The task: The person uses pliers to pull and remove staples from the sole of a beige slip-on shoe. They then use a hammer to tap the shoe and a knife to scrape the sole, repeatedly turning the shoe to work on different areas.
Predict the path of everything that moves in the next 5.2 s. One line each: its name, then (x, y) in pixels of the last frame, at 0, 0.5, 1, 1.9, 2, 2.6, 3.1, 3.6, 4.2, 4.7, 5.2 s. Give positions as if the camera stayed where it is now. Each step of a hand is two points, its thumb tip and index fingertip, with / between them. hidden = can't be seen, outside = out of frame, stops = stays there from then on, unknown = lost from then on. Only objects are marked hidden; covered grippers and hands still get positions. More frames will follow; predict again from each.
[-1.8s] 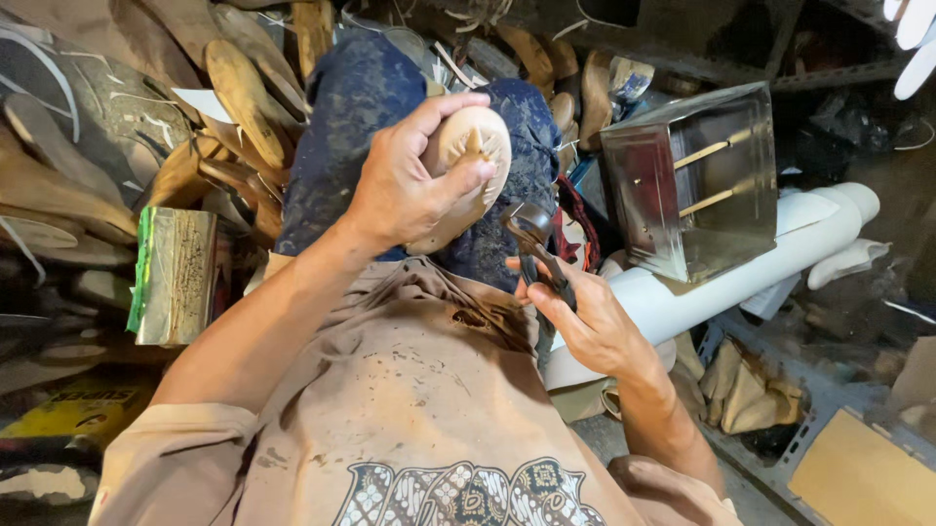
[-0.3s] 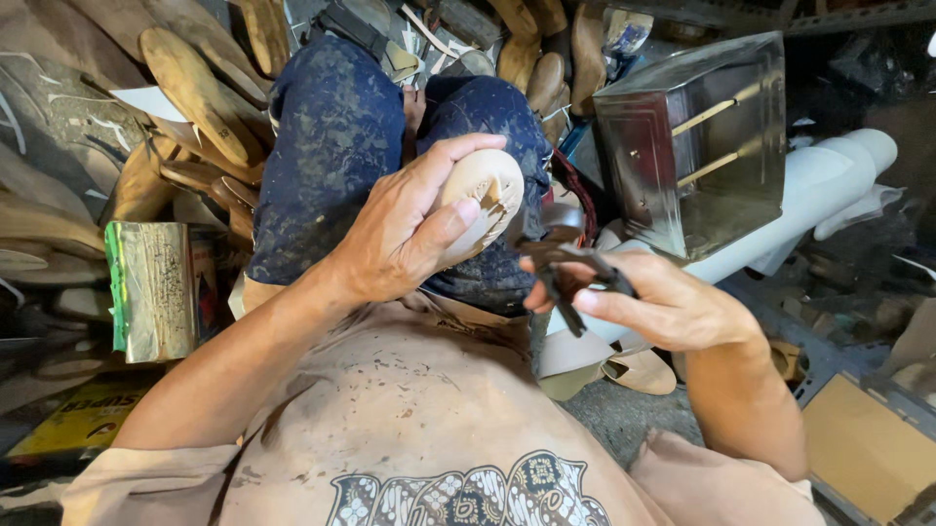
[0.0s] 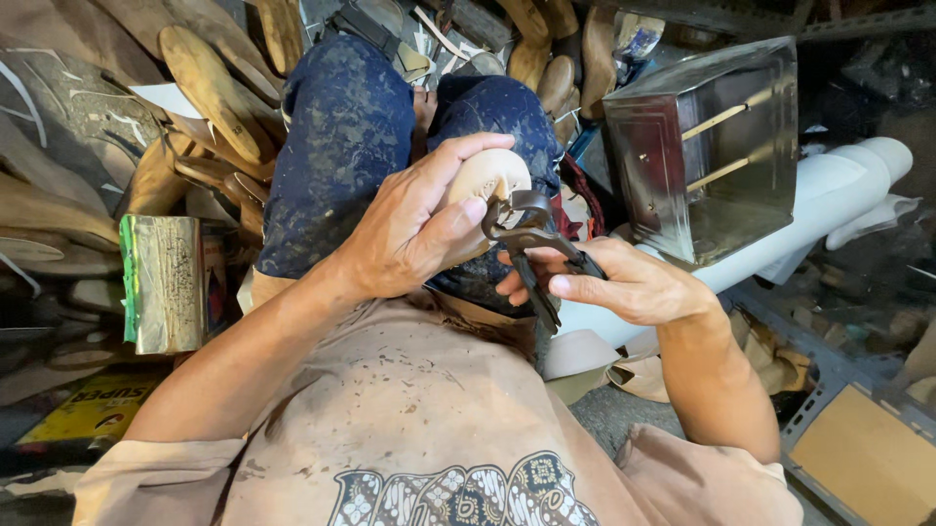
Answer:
beige slip-on shoe on a wooden last: (483, 197) (483, 198) (495, 223) (482, 187) (474, 194) (450, 204) (438, 220) (442, 214) (509, 241) (507, 236) (505, 253)
black-handled pliers: (535, 251) (544, 253) (606, 224) (537, 273) (535, 274) (531, 270) (538, 269) (539, 272) (557, 292) (548, 295) (548, 311)
left hand: (479, 202)/(505, 144) (477, 204)/(505, 152) (490, 235)/(519, 179) (450, 152)/(436, 105) (432, 114)/(422, 114) (436, 150)/(446, 122) (431, 119)/(425, 131) (461, 189)/(449, 103) (498, 244)/(533, 197) (499, 253)/(528, 204) (507, 267)/(526, 222)
right hand: (555, 288)/(506, 261) (566, 280)/(524, 278) (625, 260)/(574, 247) (544, 303)/(510, 292) (542, 304)/(513, 302) (539, 300)/(503, 287) (543, 299)/(508, 282) (541, 304)/(518, 293) (558, 328)/(519, 301) (562, 322)/(574, 303) (582, 342)/(565, 294)

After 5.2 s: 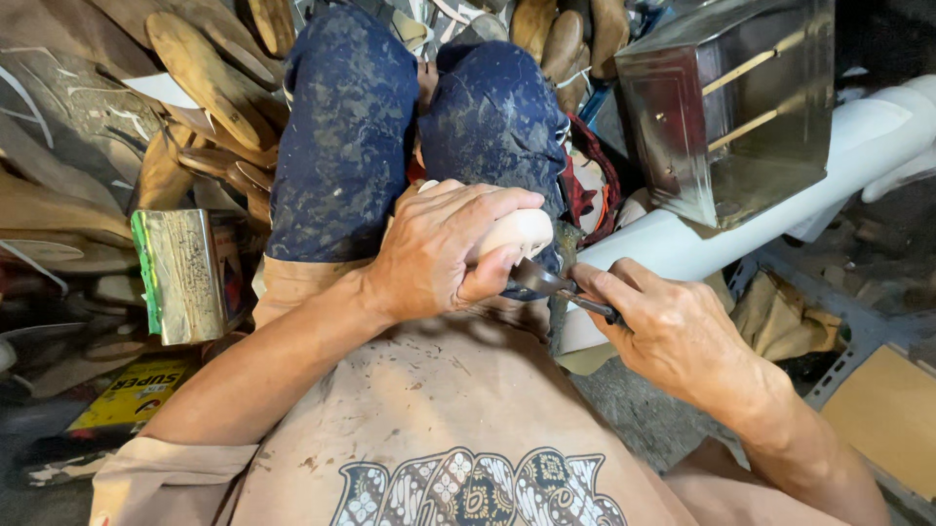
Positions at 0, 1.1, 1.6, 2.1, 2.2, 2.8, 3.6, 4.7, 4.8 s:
beige slip-on shoe on a wooden last: (512, 234) (494, 219) (473, 207) (452, 215) (457, 221) (463, 235) (460, 169) (434, 189) (436, 180)
black-handled pliers: (562, 289) (528, 271) (501, 298) stops
cobbler's hammer with wooden handle: hidden hidden hidden outside (731, 121) (692, 213) (722, 207) (528, 202) (576, 208)
left hand: (515, 249)/(533, 200) (499, 239)/(524, 201) (533, 216)/(536, 187) (508, 221)/(498, 128) (508, 225)/(499, 132) (529, 237)/(511, 151) (480, 163)/(432, 62) (451, 147)/(406, 47) (447, 146)/(404, 40)
right hand: (598, 319)/(580, 270) (531, 305)/(535, 302) (698, 26)/outside (769, 15)/outside (687, 166)/(691, 186) (625, 243)/(620, 236) (703, 242)/(675, 186) (492, 215)/(506, 184) (500, 215)/(514, 182)

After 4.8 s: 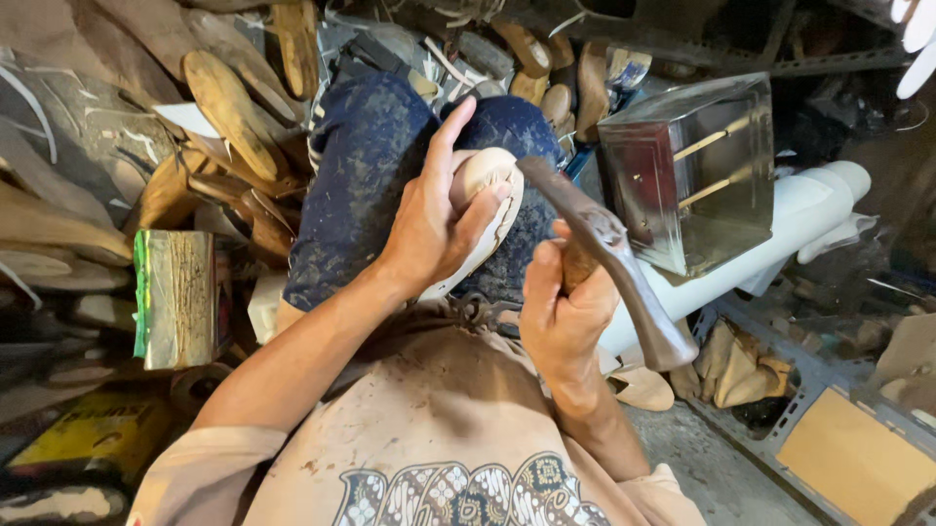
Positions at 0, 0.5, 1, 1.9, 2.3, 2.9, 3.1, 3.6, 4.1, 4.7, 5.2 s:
beige slip-on shoe on a wooden last: (483, 216) (476, 243) (443, 232) (443, 236) (440, 245) (456, 255) (419, 229) (432, 238) (440, 242) (444, 236) (511, 293)
cobbler's hammer with wooden handle: (597, 245) (675, 245) (663, 308) (613, 273) (587, 246) (656, 266) (656, 261) (657, 271) (668, 251) (673, 238) (729, 59)
left hand: (500, 189)/(465, 106) (521, 213)/(529, 154) (513, 251)/(482, 175) (511, 253)/(486, 177) (532, 258)/(488, 184) (515, 273)/(518, 216) (519, 262)/(518, 206) (545, 242)/(511, 207) (550, 250)/(519, 212) (544, 249)/(521, 209) (444, 380)/(414, 317)
right hand: (532, 249)/(543, 223) (634, 255)/(629, 240) (598, 287)/(591, 287) (580, 290)/(586, 270) (561, 252)/(563, 235) (628, 269)/(621, 257) (627, 272)/(613, 262) (602, 260)/(609, 250) (622, 248)/(619, 266) (617, 241)/(599, 279) (725, 103)/(722, 60)

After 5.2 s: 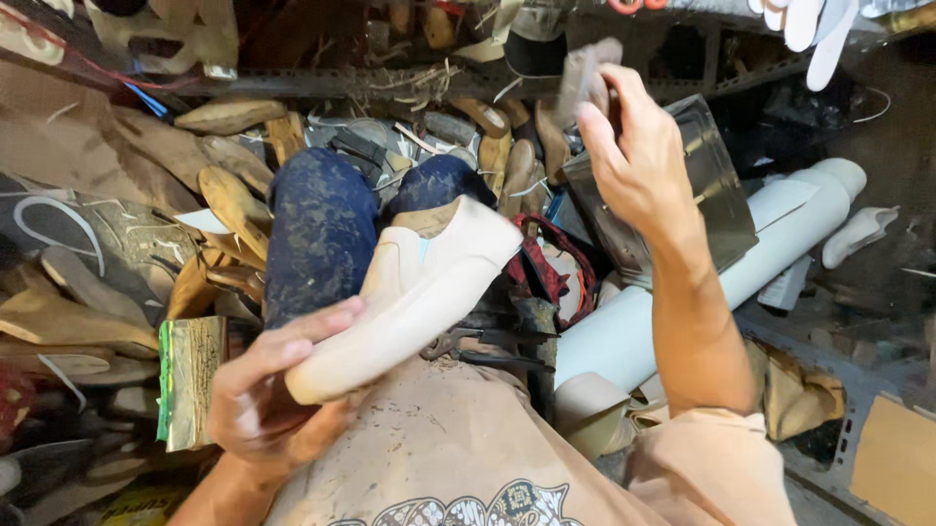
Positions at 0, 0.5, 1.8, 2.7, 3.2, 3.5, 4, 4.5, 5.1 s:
beige slip-on shoe on a wooden last: (412, 300) (415, 257) (403, 270) (406, 280) (450, 323) (442, 303) (380, 234) (376, 277) (389, 287)
black-handled pliers: (490, 348) (490, 348) (490, 348) (494, 368) (540, 415) (525, 378) (459, 304) (495, 355) (487, 353)
left hand: (360, 384)/(320, 327) (424, 310)/(381, 249) (367, 262)/(360, 220) (415, 327)/(398, 227) (423, 344)/(468, 287) (428, 327)/(445, 251) (405, 276)/(366, 169) (418, 313)/(431, 226) (387, 322)/(360, 283)

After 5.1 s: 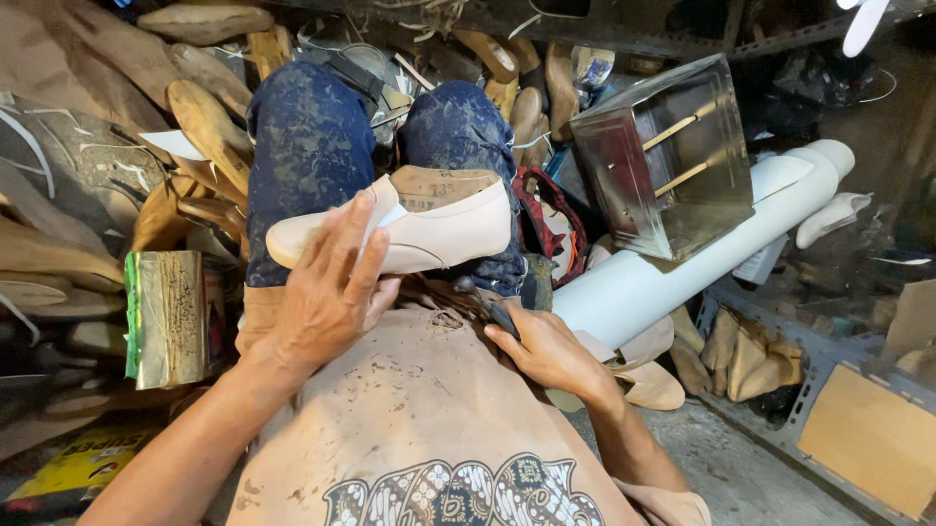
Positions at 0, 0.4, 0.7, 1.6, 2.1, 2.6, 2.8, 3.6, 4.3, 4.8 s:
beige slip-on shoe on a wooden last: (402, 226) (388, 218) (422, 240) (417, 205) (408, 197) (406, 187) (408, 189) (413, 197) (444, 190) (420, 239)
black-handled pliers: (490, 307) (482, 307) (486, 311) (490, 329) stops
cobbler's hammer with wooden handle: hidden hidden outside outside (613, 39) (596, 153) (648, 118) (612, 143) (598, 146) (595, 214)
left hand: (394, 265)/(375, 217) (336, 268)/(299, 223) (465, 272)/(436, 202) (500, 232)/(496, 183) (497, 208)/(477, 159) (505, 197)/(484, 167) (505, 201)/(484, 175) (496, 209)/(483, 174) (488, 207)/(480, 171) (468, 274)/(461, 225)
right hand: (491, 331)/(497, 326) (490, 331)/(501, 327) (486, 332)/(493, 320) (600, 132)/(599, 108) unknown

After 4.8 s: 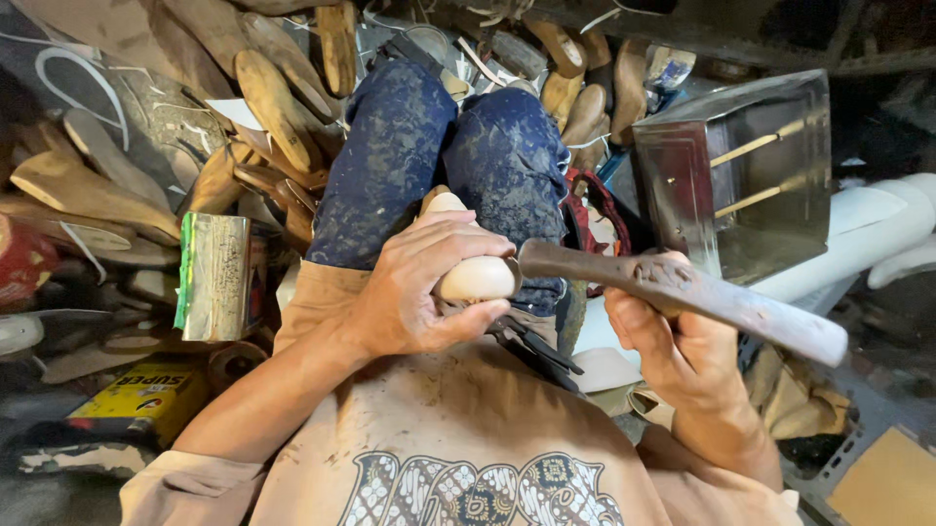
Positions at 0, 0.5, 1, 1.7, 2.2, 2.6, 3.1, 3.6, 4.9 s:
beige slip-on shoe on a wooden last: (465, 263) (461, 262) (442, 249) (433, 241) (433, 245) (428, 250) (451, 186) (462, 164) (403, 183)
cobbler's hammer with wooden handle: (661, 285) (607, 319) (605, 289) (586, 282) (629, 282) (578, 264) (653, 247) (679, 243) hidden
left hand: (509, 306)/(509, 252) (499, 295)/(499, 247) (478, 283)/(482, 238) (456, 282)/(462, 233) (439, 282)/(446, 233) (436, 302)/(443, 238) (555, 315)/(537, 248) (480, 210)/(459, 161) (335, 161)/(420, 94)
right hand: (616, 295)/(610, 334) (594, 328)/(592, 293) (581, 301)/(584, 283) (573, 276)/(559, 319) (555, 287)/(543, 329) (546, 270)/(528, 323) (640, 249)/(624, 275) (654, 250)/(639, 256) unknown

